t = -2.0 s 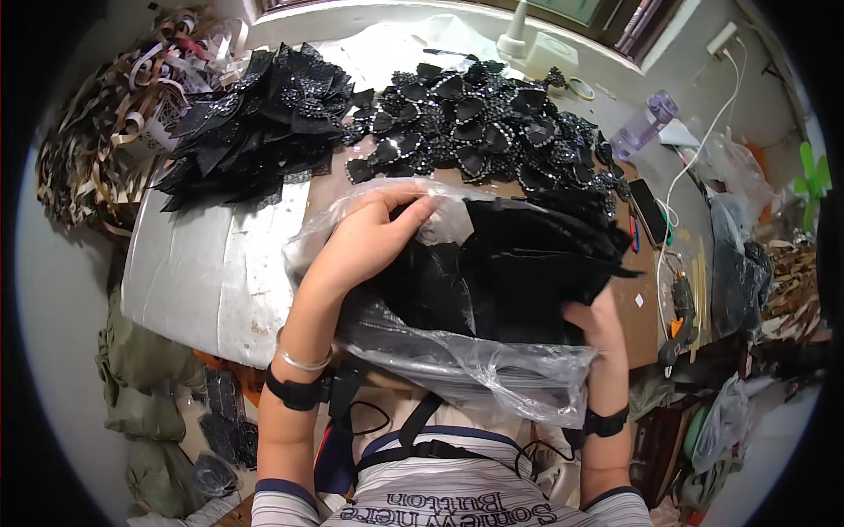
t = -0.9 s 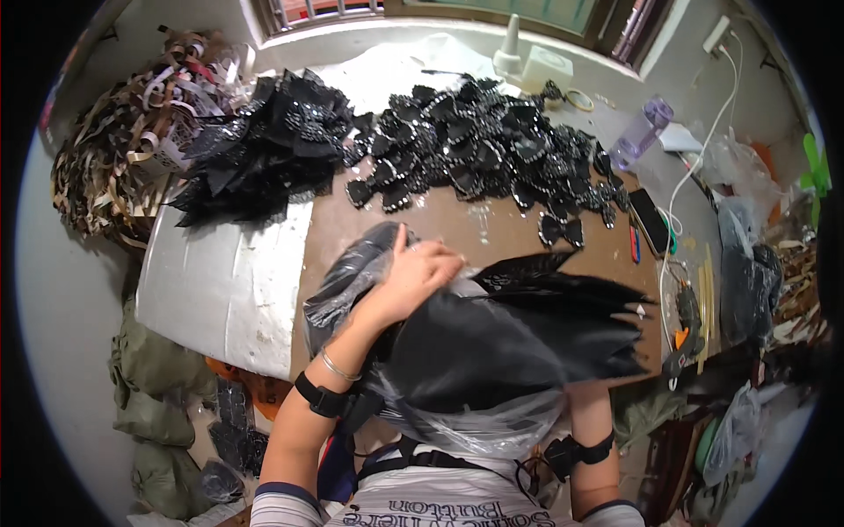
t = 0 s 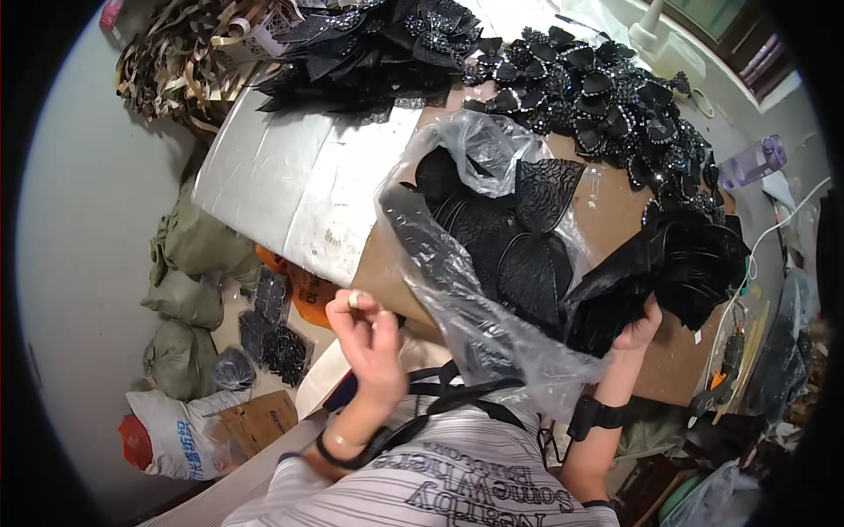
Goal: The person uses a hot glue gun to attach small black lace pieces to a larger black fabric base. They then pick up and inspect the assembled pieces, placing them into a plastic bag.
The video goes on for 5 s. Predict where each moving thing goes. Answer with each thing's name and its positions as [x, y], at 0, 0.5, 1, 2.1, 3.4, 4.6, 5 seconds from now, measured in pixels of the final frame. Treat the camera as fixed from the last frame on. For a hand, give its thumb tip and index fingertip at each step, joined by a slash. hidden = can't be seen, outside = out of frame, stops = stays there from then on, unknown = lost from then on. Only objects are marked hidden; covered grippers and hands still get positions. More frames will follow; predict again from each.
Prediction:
thick stack of black lace pieces: [659, 277] [658, 271] [705, 267] [700, 243] [683, 290] [694, 285] [709, 291]
black lace bow cutout: hidden [240, 323] [555, 166] [572, 130] [605, 137] hidden hidden
left hand: [375, 310]/[367, 301] [212, 275]/[305, 228] [561, 153]/[571, 170] [569, 118]/[522, 80] [680, 256]/[666, 226] [618, 164]/[608, 102] [671, 277]/[677, 238]
right hand: [648, 291]/[639, 266] [647, 295]/[641, 266] [701, 275]/[690, 249] [699, 250]/[684, 222] [678, 263]/[666, 227] [708, 262]/[693, 224] unknown

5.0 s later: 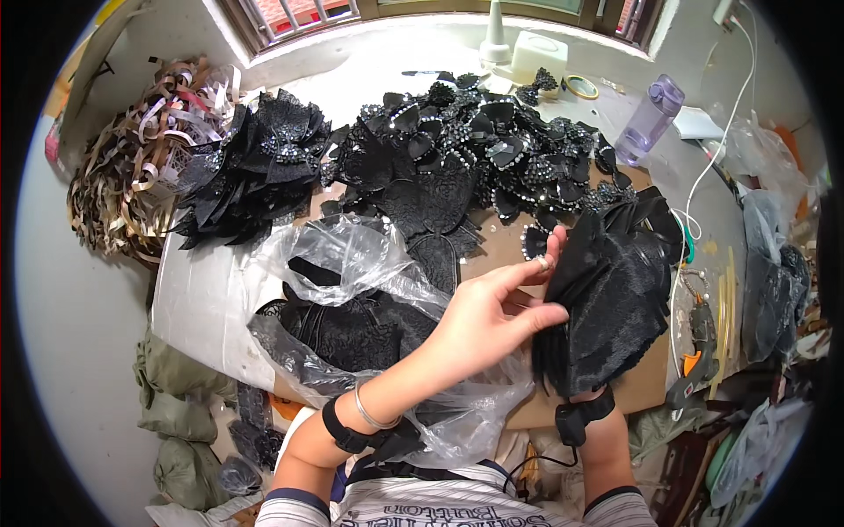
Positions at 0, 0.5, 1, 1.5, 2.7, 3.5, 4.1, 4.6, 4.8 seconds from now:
thick stack of black lace pieces: [607, 300] [604, 297] [599, 297] [595, 295] [569, 297] [573, 304] [589, 302] [580, 313] [574, 314]
small bunch of black lace cutouts: hidden [534, 295] [534, 292] [459, 233] [421, 211] [421, 211] hidden hidden hidden
left hand: [548, 308]/[547, 261] [527, 277]/[508, 215] [549, 289]/[521, 286] [454, 214]/[431, 202] [557, 281]/[548, 239] [556, 265]/[530, 191] [424, 173]/[376, 141] [565, 306]/[562, 247] [559, 278]/[563, 264]

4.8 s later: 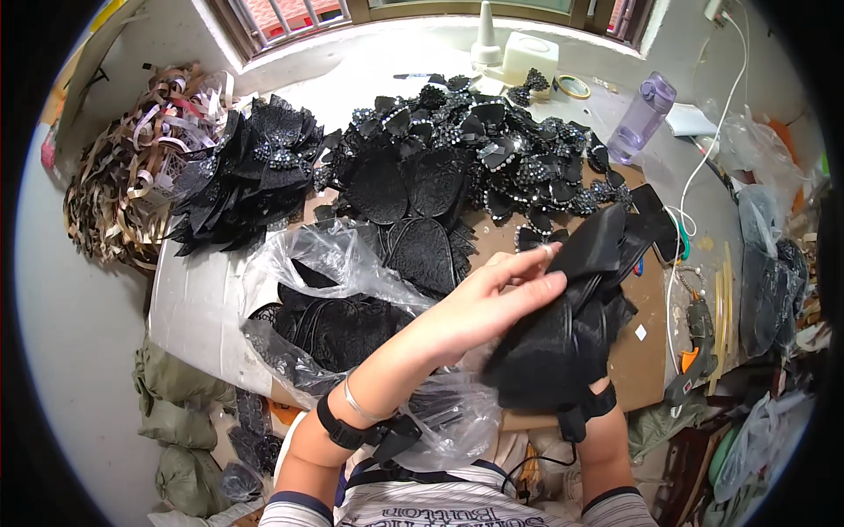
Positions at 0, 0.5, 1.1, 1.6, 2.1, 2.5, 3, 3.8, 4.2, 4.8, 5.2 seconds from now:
thick stack of black lace pieces: [570, 314] [570, 314] [590, 317] [572, 308] [583, 310] [561, 305] [542, 303] [596, 303] [663, 311] [624, 306] [611, 299]
black lace bow cutout: hidden hidden hidden hidden [551, 249] [488, 207] [475, 229] [410, 215] [410, 215] hidden hidden
left hand: [553, 278]/[557, 264] [468, 220]/[491, 209] [542, 255]/[539, 232] [515, 254]/[476, 184] [535, 273]/[542, 262] [470, 227]/[478, 226] [512, 289]/[497, 249] [509, 331]/[484, 274] [495, 352]/[501, 298] [484, 255]/[483, 220] [566, 273]/[557, 272]
right hand: [577, 301]/[557, 274] [590, 260]/[563, 235] [596, 286]/[570, 256] [594, 265]/[570, 228] [587, 301]/[568, 269] [593, 279]/[566, 244] [578, 262]/[538, 251] [624, 255]/[605, 231] [681, 258]/[682, 241] [640, 259]/[632, 233] [615, 270]/[596, 238]

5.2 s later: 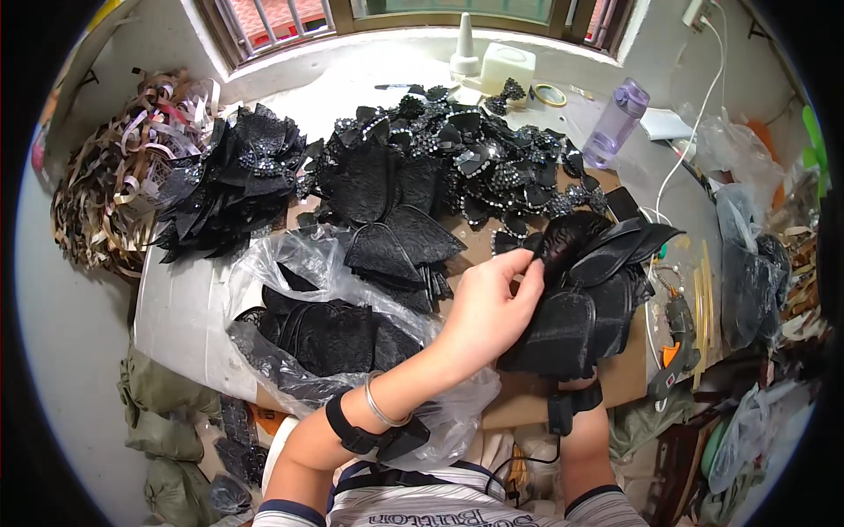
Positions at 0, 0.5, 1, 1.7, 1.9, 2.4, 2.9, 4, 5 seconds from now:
thick stack of black lace pieces: [587, 296] [551, 297] [548, 283] [546, 289] [523, 293] [535, 283] [555, 296] [549, 289] [559, 295]
left hand: [541, 272]/[532, 272] [495, 260]/[480, 213] [507, 263]/[508, 248] [495, 247]/[504, 242] [418, 202]/[425, 202] [485, 276]/[497, 269] [396, 211]/[345, 163] [366, 193]/[350, 165] [472, 278]/[483, 262]
right hand: [591, 269]/[571, 239] [581, 261]/[551, 236] [574, 263]/[543, 249] [566, 271]/[531, 260] [562, 265]/[528, 251] [554, 265]/[521, 251] [577, 271]/[545, 245] [551, 265]/[539, 243] [569, 276]/[537, 257]

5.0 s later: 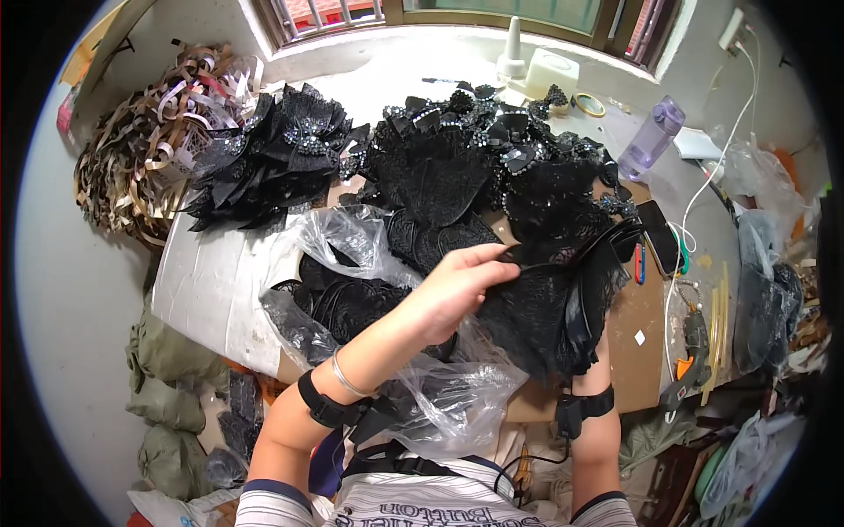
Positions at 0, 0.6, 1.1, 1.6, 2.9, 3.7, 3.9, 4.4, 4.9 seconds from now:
clear plastic bag: [389, 332] [389, 332] [389, 332] [389, 332] [387, 327] [381, 338] [381, 333] [339, 321] [338, 300]
thick stack of black lace pieces: [587, 296] [561, 301] [542, 290] [545, 285] [439, 194] [398, 188] stops
stack of black lace pieces: hidden hidden hidden hidden [350, 294] [361, 324] [364, 325] [313, 311] [327, 282]
left hand: [513, 269]/[523, 256] [521, 291]/[531, 275] [495, 277]/[512, 293] [482, 249]/[484, 234] [374, 355]/[372, 333] [358, 298]/[331, 290] [360, 305]/[338, 295] [301, 283]/[309, 258] [295, 192]/[307, 191]
right hand: [600, 277]/[570, 257] [574, 279]/[563, 233] [562, 285]/[552, 255] [545, 282]/[545, 246] [438, 161]/[451, 130] [388, 382]/[391, 353] [388, 396]/[396, 345] [343, 310]/[368, 262] [343, 331]/[321, 235]

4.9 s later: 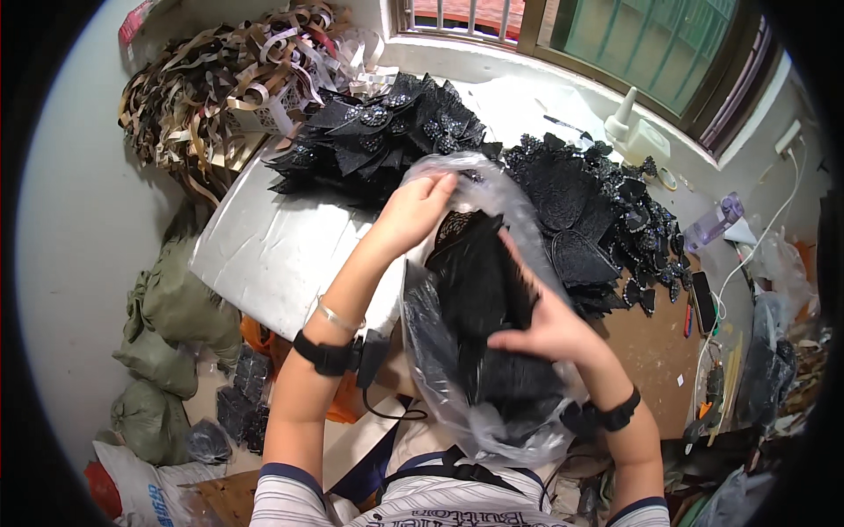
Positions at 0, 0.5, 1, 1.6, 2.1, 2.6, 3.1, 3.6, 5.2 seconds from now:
stack of black lace pieces: [485, 290] [596, 277] [593, 318] [583, 338] [576, 333] [567, 342] [565, 340] [589, 192] [580, 234]
black sheer fabric piece: hidden hidden hidden hidden hidden hidden [609, 320] [756, 212] hidden
left hand: [454, 189]/[452, 191] [471, 247]/[484, 241] [492, 295]/[481, 230] [560, 333]/[560, 297] [558, 317]/[562, 264] [573, 344]/[567, 304] [564, 332]/[569, 298] [591, 177]/[573, 165] [457, 374]/[456, 356]
right hand: [494, 341]/[497, 243] [563, 314]/[559, 241] [585, 328]/[579, 305] [584, 366]/[590, 318] [573, 371]/[577, 325] [572, 372]/[572, 331] [569, 363]/[572, 322] [734, 204]/[705, 201] [521, 388]/[552, 324]

